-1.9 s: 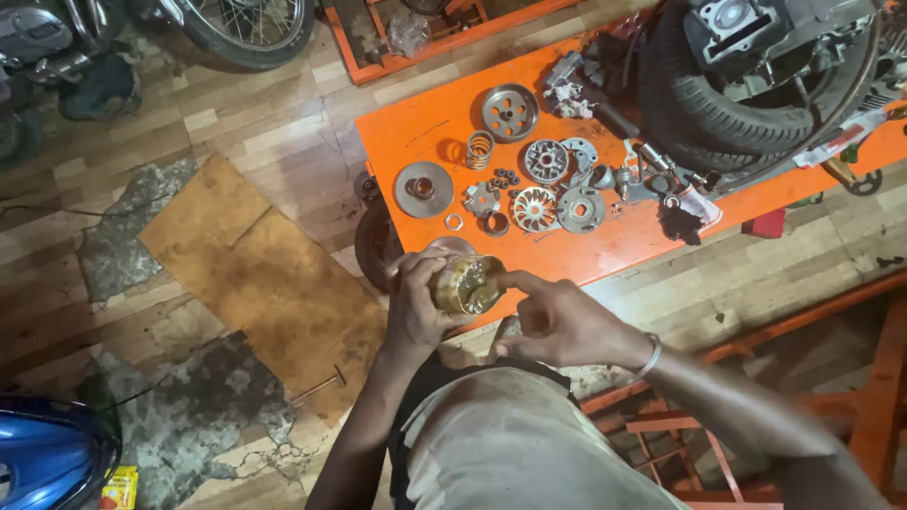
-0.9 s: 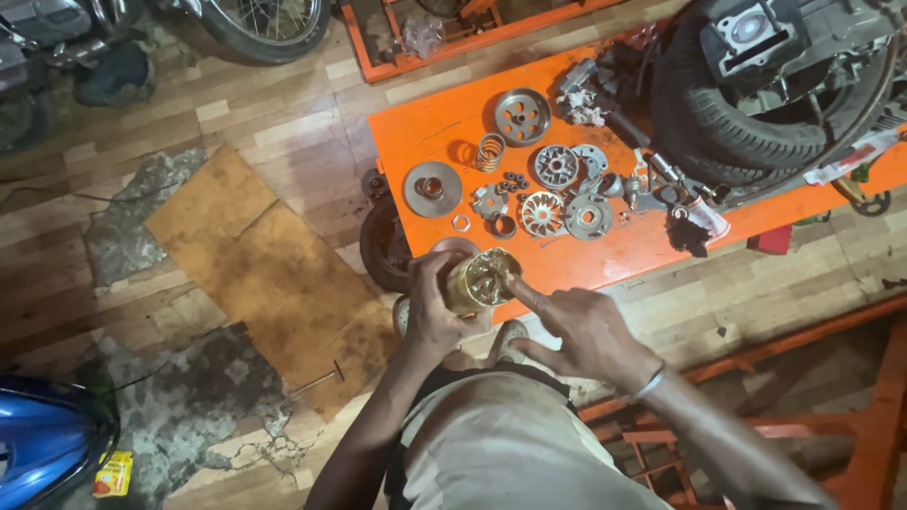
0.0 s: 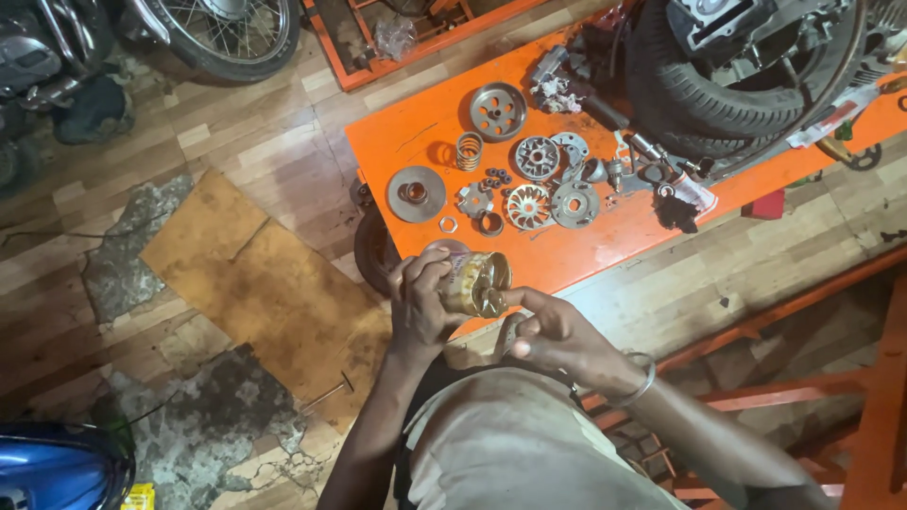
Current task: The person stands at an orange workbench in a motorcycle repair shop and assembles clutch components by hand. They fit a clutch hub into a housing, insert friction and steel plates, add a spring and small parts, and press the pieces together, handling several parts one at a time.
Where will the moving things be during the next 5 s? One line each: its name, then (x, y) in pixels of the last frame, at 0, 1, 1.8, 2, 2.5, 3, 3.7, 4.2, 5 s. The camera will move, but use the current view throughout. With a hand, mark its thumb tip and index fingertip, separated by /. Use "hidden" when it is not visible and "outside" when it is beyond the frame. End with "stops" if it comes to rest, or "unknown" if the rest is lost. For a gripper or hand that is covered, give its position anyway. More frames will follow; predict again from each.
open jar of grease: (473, 283) (482, 321) (475, 346) (477, 341) (495, 307) (492, 288) (477, 281) (401, 224) (388, 168)
left hand: (488, 318)/(445, 267) (473, 358)/(485, 284) (436, 319)/(478, 318) (438, 315)/(473, 308) (486, 352)/(487, 277) (501, 320)/(465, 261) (500, 318)/(457, 258) (422, 240)/(392, 217) (411, 212)/(377, 196)
right hand: (513, 348)/(491, 308) (542, 363)/(527, 317) (538, 367)/(505, 307) (550, 382)/(503, 313) (609, 374)/(546, 296) (568, 380)/(553, 298) (607, 380)/(541, 326) (627, 282)/(552, 265) (570, 294)/(529, 275)

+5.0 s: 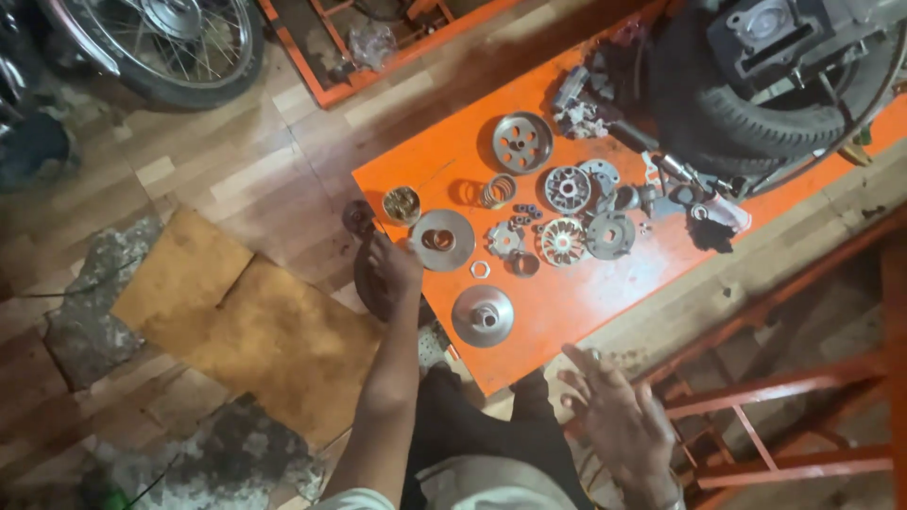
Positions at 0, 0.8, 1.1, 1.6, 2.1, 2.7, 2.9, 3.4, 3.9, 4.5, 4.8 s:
steel pulley disc with short hollow hub: (441, 241) (433, 242) (479, 297) outside outside outside (865, 480) (792, 404) (799, 388) (851, 445) (841, 449)
left hand: (414, 243)/(375, 230) (407, 245)/(398, 246) (422, 288)/(420, 274) (546, 359)/(555, 343) (568, 358)/(589, 342) (577, 367)/(594, 356) (564, 343)/(550, 346) (563, 322)/(547, 312) (576, 321)/(557, 309) (577, 329)/(571, 329) (577, 333)/(569, 331)
right hand: (650, 383)/(591, 352) (684, 381)/(602, 343) (697, 350)/(617, 332) (661, 312)/(598, 334) (591, 410)/(565, 329) (642, 416)/(572, 329) (718, 399)/(614, 332) (680, 348)/(599, 309) (671, 379)/(586, 303) (676, 307)/(609, 315) (662, 395)/(602, 326)

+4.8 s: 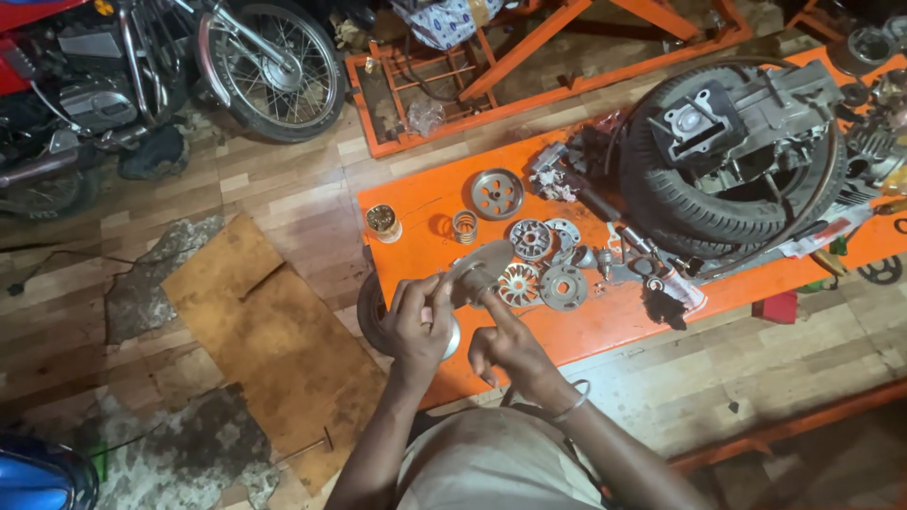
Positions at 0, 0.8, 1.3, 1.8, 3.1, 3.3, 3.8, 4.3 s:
steel pulley disc with short hollow hub: (478, 272) (481, 269) (483, 274) (486, 270) (474, 268) (471, 258) (480, 262) (491, 245)
left hand: (446, 283)/(437, 278) (441, 288)/(429, 290) (453, 281)/(448, 267) (457, 294)/(449, 280) (452, 262)/(448, 251) stops
right hand: (497, 339)/(476, 291) (534, 319)/(473, 284) (529, 316)/(479, 287) (531, 330)/(480, 291) (523, 295)/(495, 270) (518, 297)/(486, 266) (510, 309)/(494, 278) (562, 312)/(502, 269)

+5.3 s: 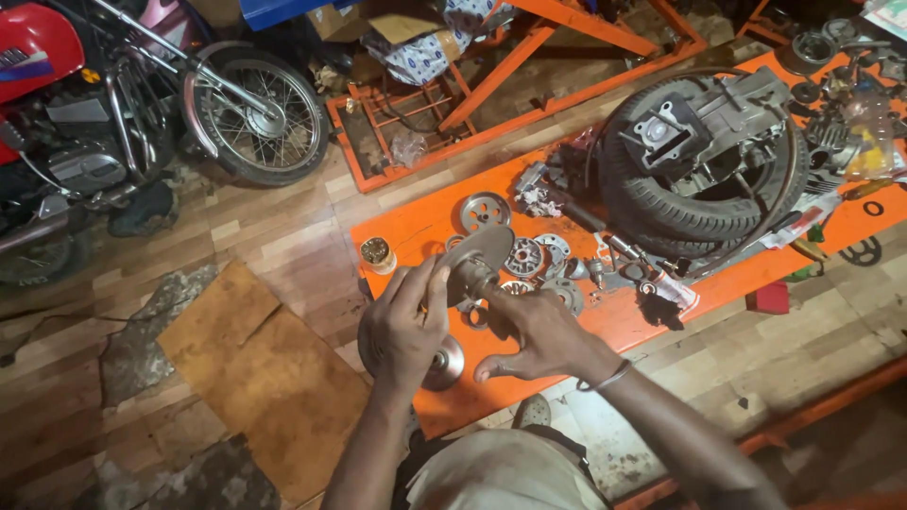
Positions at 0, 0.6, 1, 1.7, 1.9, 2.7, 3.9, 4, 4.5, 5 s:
steel pulley disc with short hollow hub: (473, 265) (457, 255) (465, 246) (487, 295) (501, 307) (525, 320) (467, 287) (464, 287) (464, 275) (478, 274)
steel pulley disc with long shaft: (438, 361) (438, 361) (438, 361) (438, 361) (438, 361) (409, 359) (434, 342) stops
left hand: (442, 271)/(435, 257) (428, 247)/(421, 230) (433, 254)/(429, 240) (473, 275)/(467, 275) (474, 280)/(482, 285) (410, 362)/(402, 349) (445, 294)/(444, 294) (444, 287)/(437, 292) (450, 288)/(444, 290) (459, 303)/(447, 303)
right hand: (478, 386)/(471, 284) (500, 356)/(485, 280) (510, 335)/(467, 274) (461, 349)/(511, 245) (474, 349)/(518, 263) (586, 307)/(510, 275) (581, 280)/(556, 269) (545, 301)/(530, 280) (480, 332)/(476, 278) (523, 328)/(481, 291)

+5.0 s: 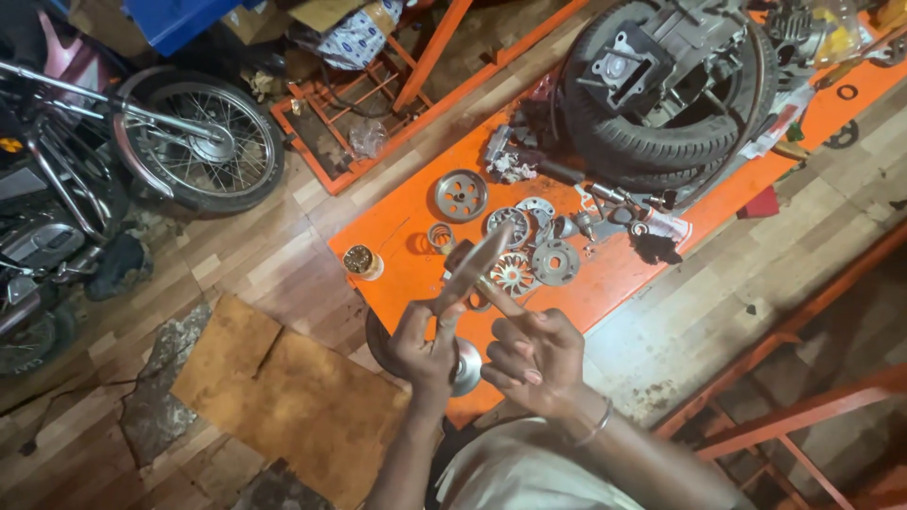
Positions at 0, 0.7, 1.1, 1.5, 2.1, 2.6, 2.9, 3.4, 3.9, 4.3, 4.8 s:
steel pulley disc with short hollow hub: (472, 269) (465, 257) (479, 270) (475, 275) (467, 269) (488, 320) (492, 329) (469, 299) (495, 315) (515, 305) (547, 309)
steel pulley disc with long shaft: (458, 367) (458, 367) (458, 367) (458, 367) (458, 367) (458, 367) (458, 367) (458, 367) (458, 367) (458, 367) (441, 349)
left hand: (460, 304)/(447, 306) (453, 291)/(451, 303) (452, 298)/(449, 320) (475, 311)/(468, 318) (461, 309)/(450, 327) (429, 284)/(440, 310) (442, 279)/(449, 306) (407, 271)/(427, 291) (443, 300)/(462, 278) (442, 313)/(471, 312) (456, 362)/(426, 350)
right hand: (532, 320)/(480, 289) (597, 325)/(548, 285) (570, 340)/(574, 240) (520, 338)/(550, 236) (632, 293)/(556, 243) (557, 345)/(546, 226) (534, 353)/(486, 252) (570, 363)/(563, 242) (538, 345)/(533, 230) (555, 311)/(500, 229) (556, 359)/(592, 222)

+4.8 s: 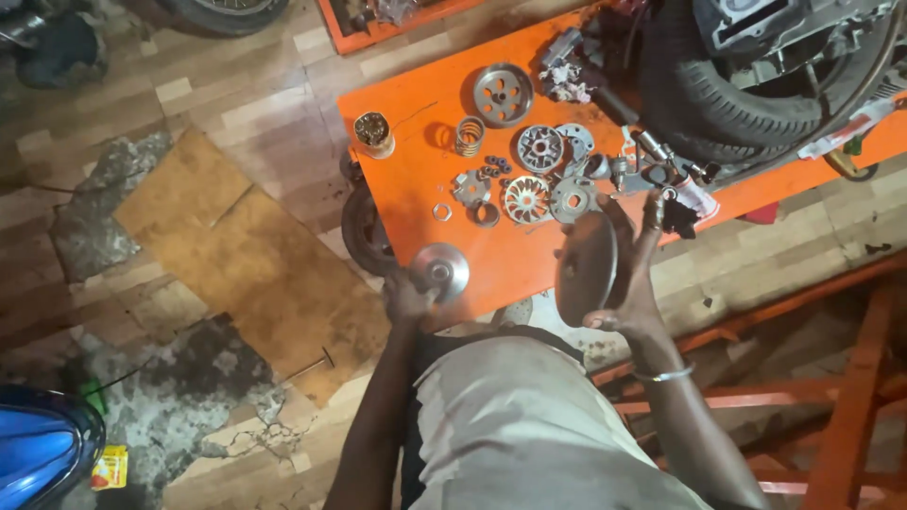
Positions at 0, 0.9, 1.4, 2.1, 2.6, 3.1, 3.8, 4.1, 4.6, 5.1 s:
steel pulley disc with short hollow hub: (585, 268) (594, 253) (614, 260) (592, 274) (560, 271) (560, 273) (574, 286) (544, 286) (525, 282) (520, 287)
steel pulley disc with long shaft: (438, 273) (442, 263) (427, 328) (442, 377) (412, 308) hidden (687, 506) (516, 350) (584, 486) hidden
left hand: (438, 289)/(410, 269) (445, 279)/(426, 245) (399, 331)/(418, 298) (375, 341)/(445, 311) (379, 270)/(394, 198) (501, 300)/(488, 181) (518, 301)/(508, 189) (469, 232)/(491, 184) (487, 294)/(484, 194) (490, 342)/(479, 222)
right hand: (585, 323)/(663, 191) (606, 299)/(668, 185) (648, 313)/(657, 190) (638, 326)/(614, 200) (589, 318)/(617, 184) (578, 343)/(630, 179) (557, 378)/(667, 209) (530, 345)/(550, 284) (503, 363)/(622, 206) (508, 373)/(606, 200)

